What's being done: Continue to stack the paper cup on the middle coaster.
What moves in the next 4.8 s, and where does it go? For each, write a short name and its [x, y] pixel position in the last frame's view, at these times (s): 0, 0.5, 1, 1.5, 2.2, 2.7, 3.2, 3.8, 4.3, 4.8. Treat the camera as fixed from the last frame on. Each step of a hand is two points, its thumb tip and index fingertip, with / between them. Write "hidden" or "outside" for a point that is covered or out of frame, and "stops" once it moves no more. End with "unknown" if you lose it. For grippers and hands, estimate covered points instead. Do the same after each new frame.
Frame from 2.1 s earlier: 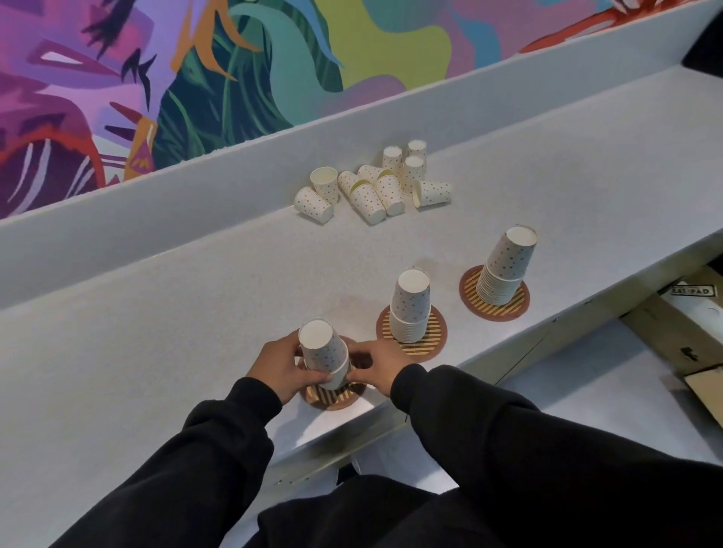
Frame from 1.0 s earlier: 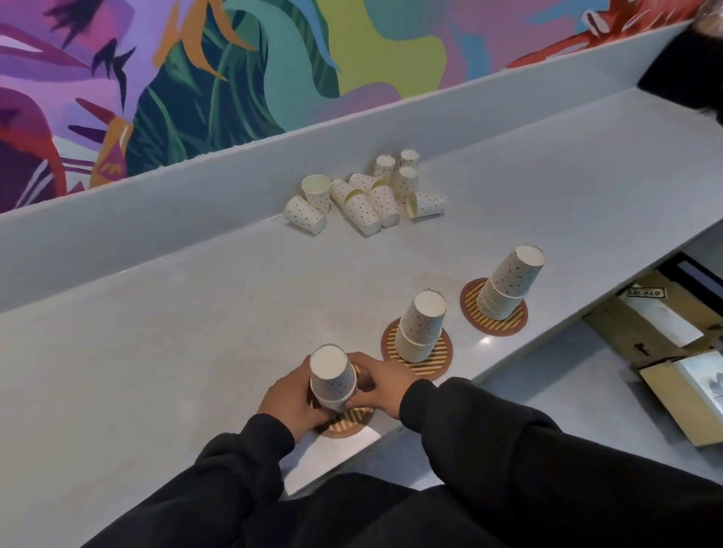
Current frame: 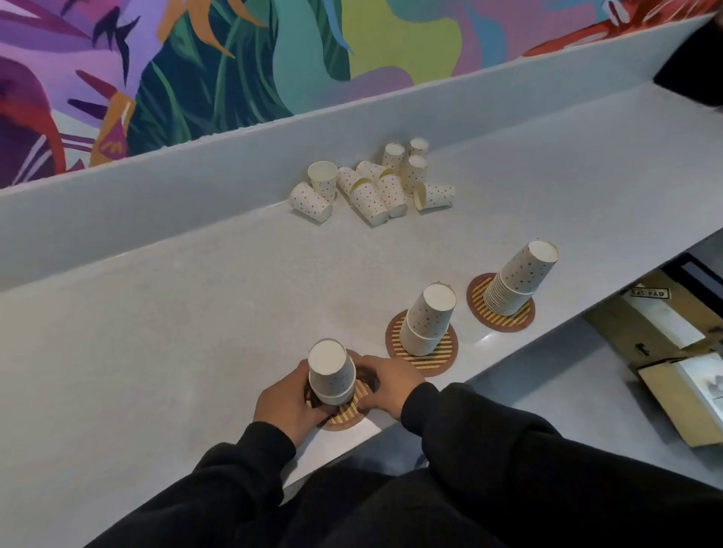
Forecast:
dotted paper cup: [369, 203] [369, 203] [369, 203] [369, 203] [369, 203] [369, 203] [375, 202] [366, 215] [358, 204] [347, 188]
dotted paper cup: [393, 195] [393, 195] [393, 195] [393, 195] [393, 195] [393, 195] [392, 196] [383, 215] [381, 231] [396, 180]
left hand: [342, 402]/[322, 367] [363, 429]/[359, 432] [426, 364]/[401, 343] [428, 367]/[404, 347] [400, 347]/[398, 330] [408, 165]/[411, 153] [372, 209]/[381, 192] [362, 214]/[371, 196] [341, 218]/[349, 214] [366, 192]/[353, 166]
right hand: [356, 402]/[350, 361] [435, 381]/[433, 377] [440, 351]/[436, 322] [440, 348]/[434, 326] [463, 314]/[454, 302] [481, 166]/[477, 152] [418, 192]/[403, 182] [395, 203]/[382, 194] [397, 209]/[381, 201] [419, 181]/[416, 167]

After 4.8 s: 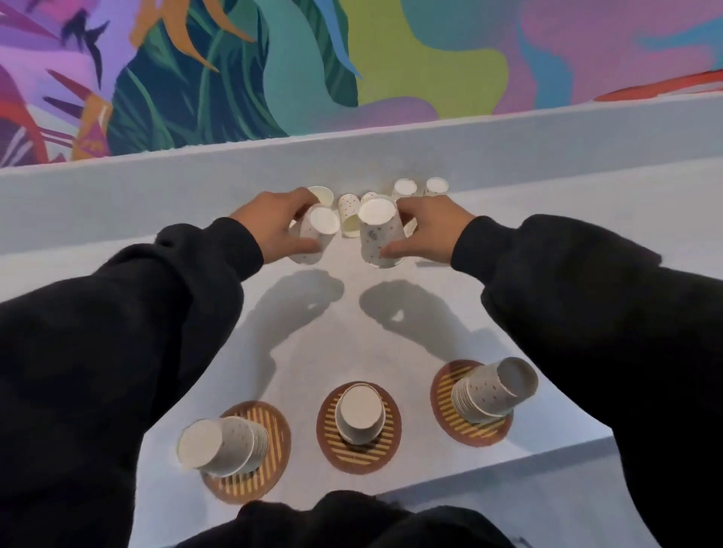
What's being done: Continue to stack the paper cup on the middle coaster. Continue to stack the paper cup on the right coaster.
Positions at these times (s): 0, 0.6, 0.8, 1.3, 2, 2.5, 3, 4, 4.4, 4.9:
dotted paper cup: [315, 233] [314, 356] [323, 383] [359, 412] stops
dotted paper cup: [381, 230] [363, 390] [362, 398] hidden hidden hidden hidden hidden hidden hidden
dotted paper cup: [293, 226] [293, 226] [293, 226] [293, 226] [293, 226] [249, 280] [198, 344] [236, 434] [226, 436] [226, 436]
left hand: [321, 248]/[318, 214] [329, 377]/[300, 324] [332, 401]/[300, 355] [374, 431]/[348, 384] [378, 449]/[347, 373] [150, 353]/[159, 313] [165, 383]/[158, 342] [223, 490]/[209, 423] [164, 421]/[169, 343] [362, 202]/[370, 186]
right hand: [382, 251]/[388, 230] [362, 433]/[366, 373] [359, 434]/[364, 381] [357, 442]/[364, 388] [361, 454]/[370, 377] [220, 383]/[235, 296] [162, 457]/[181, 383] [224, 474]/[241, 417] [208, 442]/[225, 365] [450, 232]/[456, 209]

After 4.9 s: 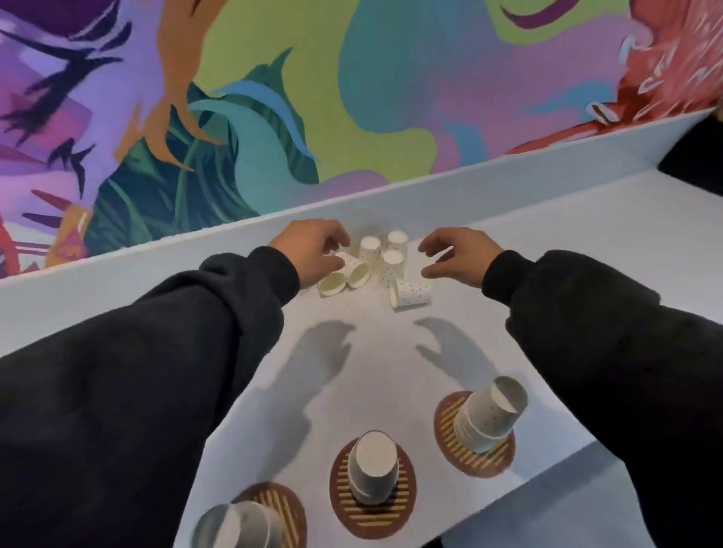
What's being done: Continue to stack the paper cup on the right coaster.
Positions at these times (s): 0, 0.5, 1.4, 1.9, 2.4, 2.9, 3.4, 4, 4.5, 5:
dotted paper cup: [411, 294] [408, 290] [482, 303] [523, 370] [496, 405] [491, 395] [499, 401] stops
dotted paper cup: [391, 268] [391, 268] [405, 315] [459, 253] [496, 356] [446, 369] [377, 445] [372, 449] stops
left hand: [342, 261]/[347, 247] [359, 284]/[371, 254] [411, 308]/[406, 297] [481, 250]/[479, 226] [521, 363]/[513, 336] [469, 385]/[456, 359] [398, 466]/[383, 440] [389, 480]/[376, 445] [344, 338]/[335, 324] [356, 256]/[346, 241]
right hand: [421, 274]/[422, 254] [418, 301]/[414, 276] [497, 304]/[479, 282] [533, 381]/[492, 333] [503, 422]/[489, 379] [501, 434]/[493, 382] [492, 427]/[493, 364] [491, 434]/[497, 382] [552, 329]/[534, 297] [439, 245]/[441, 234]

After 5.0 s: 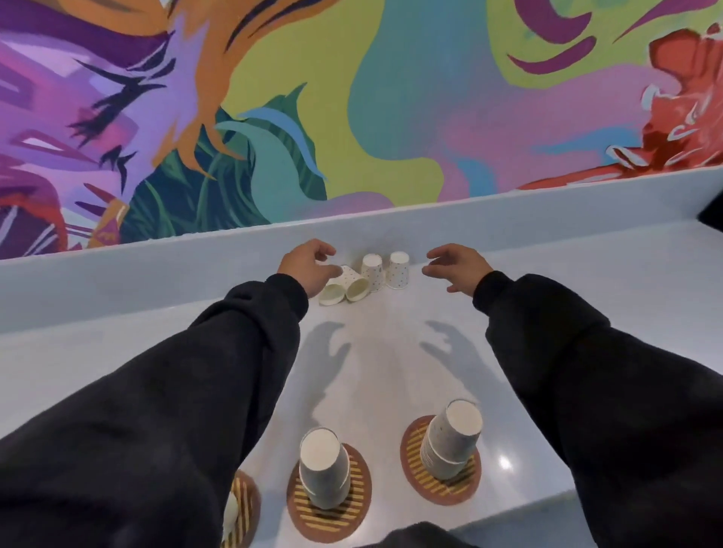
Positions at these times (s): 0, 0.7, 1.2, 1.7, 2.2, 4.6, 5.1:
dotted paper cup: [455, 429] [455, 429] [455, 429] [455, 429] [455, 429] [337, 378] [339, 373]
dotted paper cup: [332, 292] [333, 286] [325, 284] [334, 310] [333, 293] hidden [285, 393]
dotted paper cup: [354, 284] [350, 281] [353, 299] [369, 260] [368, 281] hidden hidden
stack of dotted paper cups: [446, 450] [446, 450] [446, 450] [446, 450] [446, 450] [354, 404] [352, 405]
left hand: [340, 269]/[334, 254] [337, 292]/[331, 281] [340, 290]/[326, 280] [333, 316]/[322, 295] [342, 303]/[326, 280] unknown
right hand: [422, 268]/[428, 258] [359, 278]/[357, 264] [348, 294]/[361, 287] [367, 268]/[376, 246] [366, 282]/[374, 264] [354, 456]/[353, 378] [328, 410]/[348, 384]

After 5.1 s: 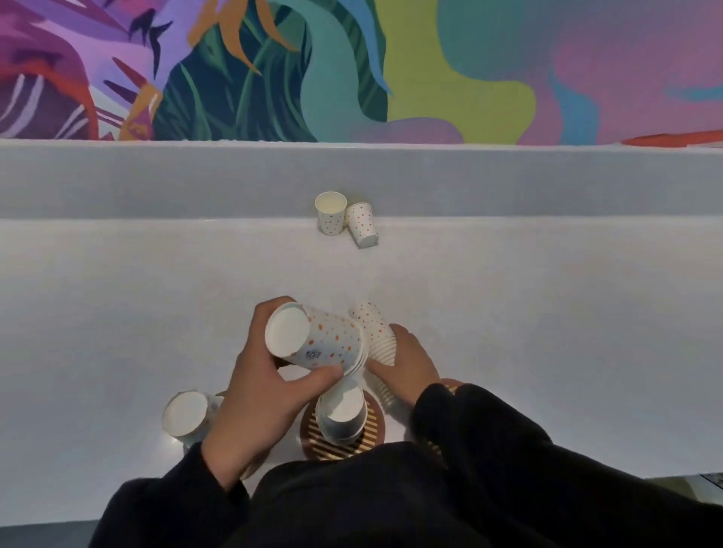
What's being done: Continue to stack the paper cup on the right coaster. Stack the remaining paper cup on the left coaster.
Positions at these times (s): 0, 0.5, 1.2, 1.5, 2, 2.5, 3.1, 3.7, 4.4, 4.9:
dotted paper cup: [368, 321] [448, 367] [472, 408] [469, 407] hidden hidden hidden hidden hidden hidden
dotted paper cup: [315, 339] [414, 347] [492, 384] [496, 378] [491, 400] [486, 400] [488, 401] [480, 399] stops
dotted paper cup: [331, 212] [331, 212] [331, 212] [331, 212] [331, 212] [331, 212] [331, 212] [331, 212] [334, 212] [330, 232]
stack of dotted paper cups: [378, 356] [454, 401] [471, 423] [468, 419] [463, 420] [462, 423] [465, 423] [463, 411] stops
left hand: [351, 374]/[305, 304] [435, 389]/[410, 308] [512, 421]/[489, 349] [511, 412]/[492, 346] [501, 428]/[488, 369] [494, 427]/[483, 371] [498, 430]/[485, 371] [389, 253]/[405, 216] [324, 230]/[332, 202] [331, 238]/[327, 237]
right hand: [353, 357]/[376, 333] [432, 412]/[465, 365] [451, 449]/[467, 398] [452, 439]/[460, 399] [464, 446]/[469, 403] [463, 445]/[469, 400] [463, 446]/[469, 400] [499, 289]/[496, 273] [365, 252]/[367, 221] [364, 259]/[359, 232]

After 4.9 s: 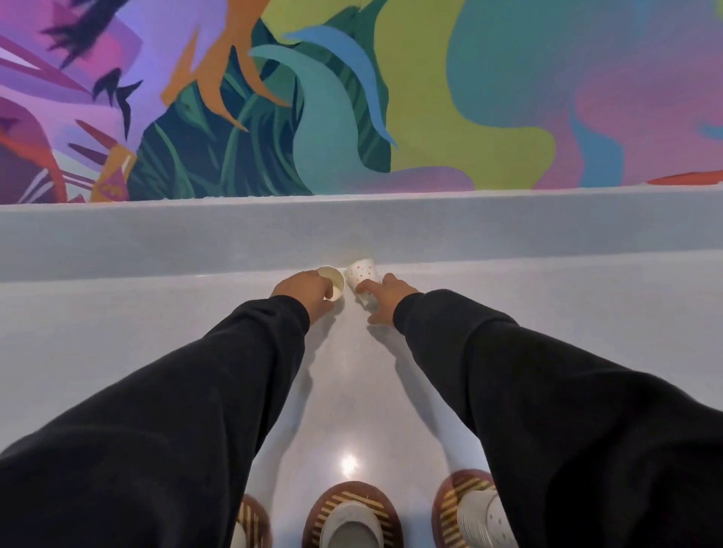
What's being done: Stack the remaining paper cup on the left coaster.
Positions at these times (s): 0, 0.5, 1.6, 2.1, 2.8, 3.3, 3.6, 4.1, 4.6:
dotted paper cup: [363, 280] [363, 294] [372, 264] [304, 361] outside outside outside stops
dotted paper cup: [330, 284] [327, 269] [344, 254] hidden hidden hidden hidden hidden hidden
left hand: [331, 299]/[327, 295] [309, 266]/[312, 272] [343, 261]/[346, 262] [284, 404]/[267, 292] outside/[145, 544] outside/[171, 546] outside/[183, 545] outside/[193, 540] outside/[201, 541]
right hand: [368, 319]/[362, 287] [368, 313]/[378, 301] [371, 282]/[376, 250] [317, 370]/[310, 322] outside/[163, 527] outside/[210, 528] outside/[217, 539] outside/[382, 520] outside/[371, 523]

